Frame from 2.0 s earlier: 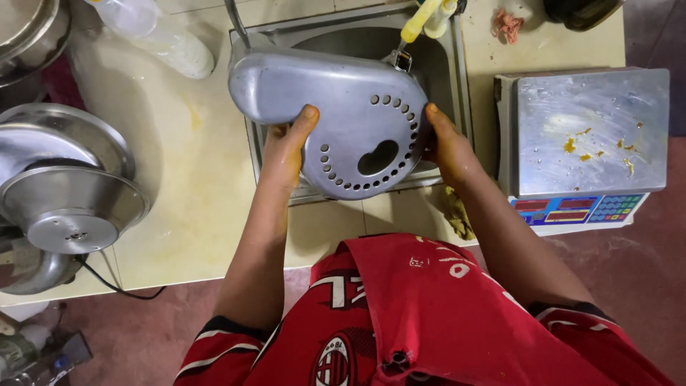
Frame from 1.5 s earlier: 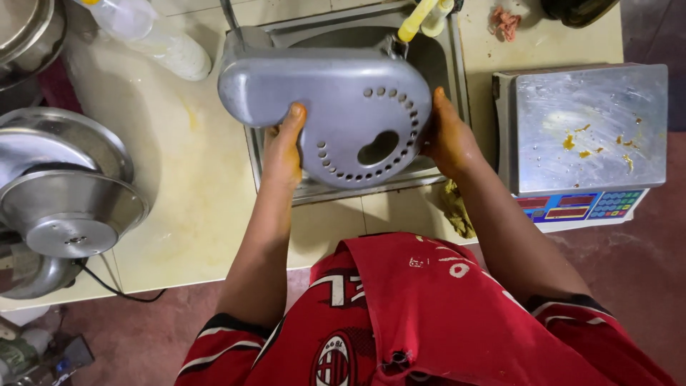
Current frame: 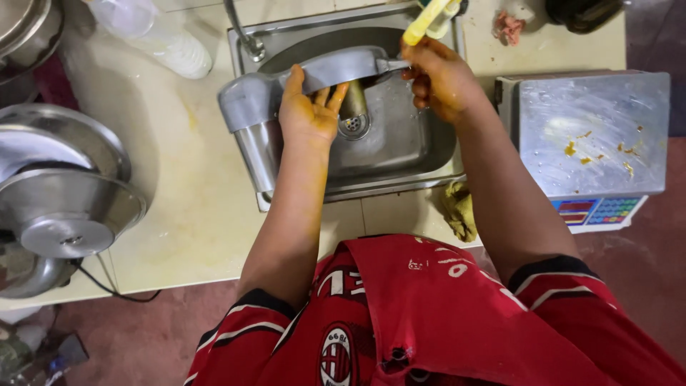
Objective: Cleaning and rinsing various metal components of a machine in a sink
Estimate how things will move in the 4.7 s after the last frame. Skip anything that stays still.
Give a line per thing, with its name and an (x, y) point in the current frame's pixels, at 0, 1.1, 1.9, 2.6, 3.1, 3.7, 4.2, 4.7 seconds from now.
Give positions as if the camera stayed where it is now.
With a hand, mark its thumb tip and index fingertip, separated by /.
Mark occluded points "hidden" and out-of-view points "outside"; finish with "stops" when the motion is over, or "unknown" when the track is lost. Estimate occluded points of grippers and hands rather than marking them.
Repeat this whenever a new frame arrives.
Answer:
perforated metal juicer lid with spout: (319, 80) (329, 80) (330, 83) (344, 85) (388, 75) (388, 96) (391, 113) (375, 130)
left hand: (295, 67)/(300, 68) (304, 70)/(312, 75) (304, 73)/(313, 79) (330, 70)/(333, 71) (382, 61)/(391, 76) (371, 106)/(370, 121) (388, 30)/(381, 41) (419, 60)/(421, 30)
right hand: (404, 55)/(404, 49) (411, 88)/(418, 71) (392, 102)/(400, 65) (420, 53)/(421, 59) (426, 115)/(421, 107) (417, 73)/(426, 47) (415, 64)/(419, 51) (427, 66)/(426, 55)

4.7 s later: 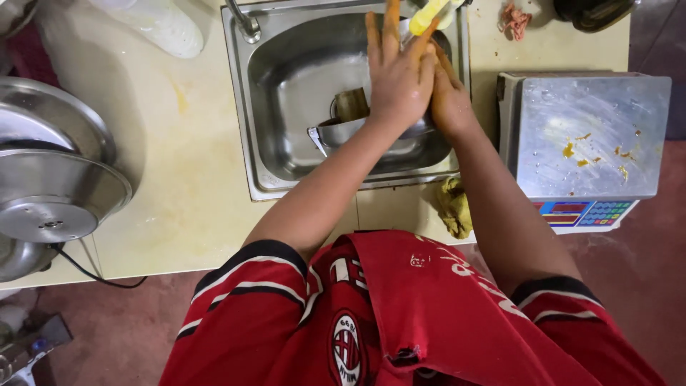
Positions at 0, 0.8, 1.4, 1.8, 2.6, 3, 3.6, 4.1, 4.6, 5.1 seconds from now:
perforated metal juicer lid with spout: (375, 120) (371, 79) (336, 85) (324, 101) (309, 96) (322, 87) (323, 104) (314, 109) (301, 108) (321, 116)
left hand: (425, 49)/(429, 17) (379, 34)/(383, 43) (256, 50)/(269, 63) (234, 87)/(276, 64) (204, 92)/(241, 64) (229, 83)/(269, 59) (243, 91)/(274, 71) (233, 102)/(261, 76) (217, 103)/(252, 77) (240, 107)/(275, 79)
right hand: (434, 57)/(432, 44) (392, 31)/(387, 20) (435, 23)/(406, 32) (419, 22)/(394, 22) (417, 50)/(410, 38) (417, 39)/(420, 31) (409, 53)/(411, 43) (409, 41)/(419, 39) (394, 93)/(398, 52) (413, 38)/(393, 54)

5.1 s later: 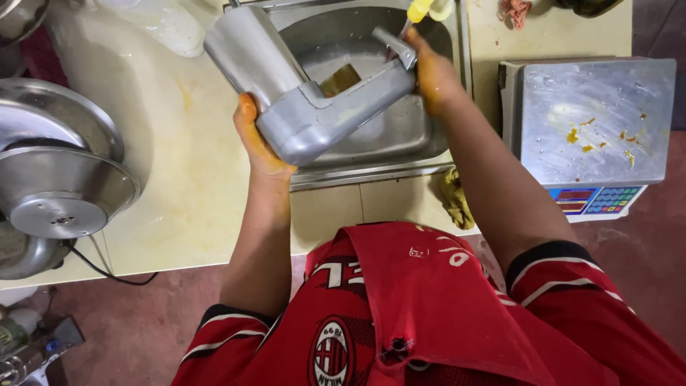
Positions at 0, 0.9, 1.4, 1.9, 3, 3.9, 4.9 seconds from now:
perforated metal juicer lid with spout: (322, 109) (390, 76) (437, 83) (457, 90) (356, 44) (344, 58) (357, 62)
left hand: (242, 99)/(275, 72) (321, 38)/(332, 35) (405, 21)/(405, 47) (362, 25)/(411, 49) (304, 37)/(327, 27) (301, 40)/(313, 42) (321, 54)/(331, 53)
right hand: (411, 30)/(392, 47) (479, 22)/(476, 45) (543, 48)/(499, 63) (535, 75)/(525, 73) outside (423, 24)/(412, 32) (432, 63)/(439, 53)

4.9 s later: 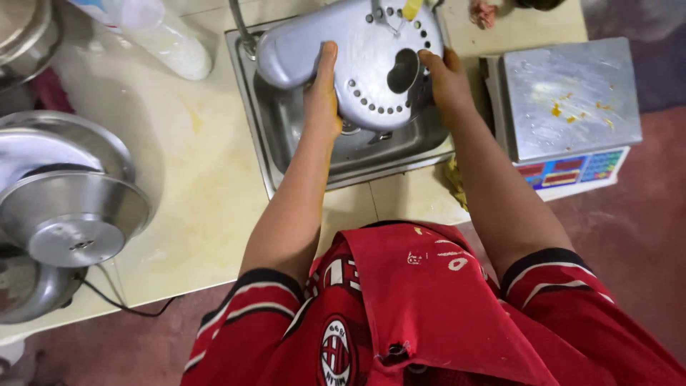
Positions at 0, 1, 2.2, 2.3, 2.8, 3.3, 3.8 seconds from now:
perforated metal juicer lid with spout: (359, 59) (347, 96) (431, 52) (427, 45) (445, 41) (466, 65) (520, 103)
left hand: (333, 47)/(334, 54) (299, 130)/(306, 112) (374, 16)/(357, 19) (373, 14)/(366, 3) (387, 23)/(383, 40) (399, 57)/(414, 84) (379, 17)/(388, 17)
right hand: (426, 53)/(428, 47) (414, 82)/(414, 37) (483, 65)/(485, 48) (479, 52)/(480, 33) (504, 23)/(501, 3) (549, 53)/(513, 38) (611, 97)/(583, 71)

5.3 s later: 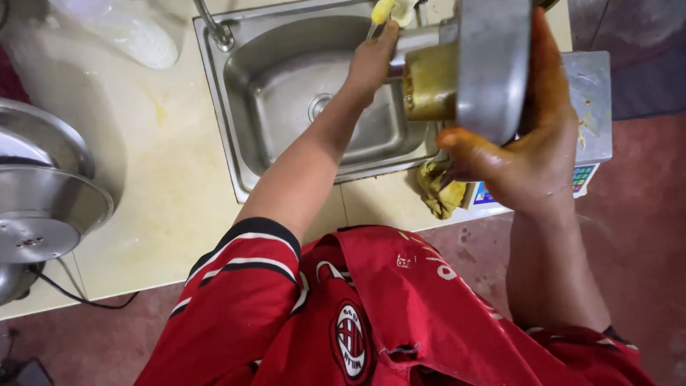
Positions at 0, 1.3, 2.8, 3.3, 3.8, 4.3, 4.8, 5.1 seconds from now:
perforated metal juicer lid with spout: (477, 70) (493, 106) (478, 101) (476, 108) (474, 92) (465, 93) (487, 82) (492, 101)
left hand: (393, 21)/(397, 50) (355, 7)/(362, 15) (353, 14)/(356, 24) (347, 33)/(360, 33) (344, 15)/(353, 27) (363, 37)/(368, 57) (366, 23)/(373, 30) (346, 11)/(367, 13)
right hand: (444, 134)/(533, 13) (606, 99)/(571, 60) (579, 100)/(546, 73) (576, 92)/(552, 77) (550, 94)/(537, 109) (443, 168)/(516, 36) (549, 94)/(579, 31) (611, 82)/(574, 49)

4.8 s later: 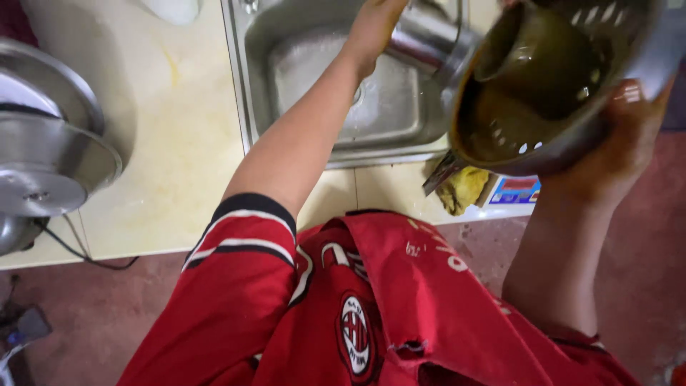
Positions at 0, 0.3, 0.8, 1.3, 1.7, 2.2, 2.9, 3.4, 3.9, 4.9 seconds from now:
perforated metal juicer lid with spout: (536, 80) (538, 101) (543, 93) (540, 99) (529, 104) (521, 103) (441, 74) (395, 59) (384, 64) (350, 90)
left hand: outside/(415, 6) outside (416, 11)/(420, 14) (402, 6)/(409, 13) (405, 7)/(408, 22) (407, 1)/(413, 11) (398, 10)/(396, 34) outside/(374, 26) (316, 37)/(332, 55) (284, 93)/(302, 100)
right hand: (609, 102)/(660, 36) outside/(650, 56) outside/(646, 52) (681, 93)/(641, 59) (663, 104)/(639, 92) (646, 110)/(617, 89) (432, 89)/(489, 31) (367, 71)/(414, 7) (344, 123)/(352, 55) (358, 53)/(391, 24)

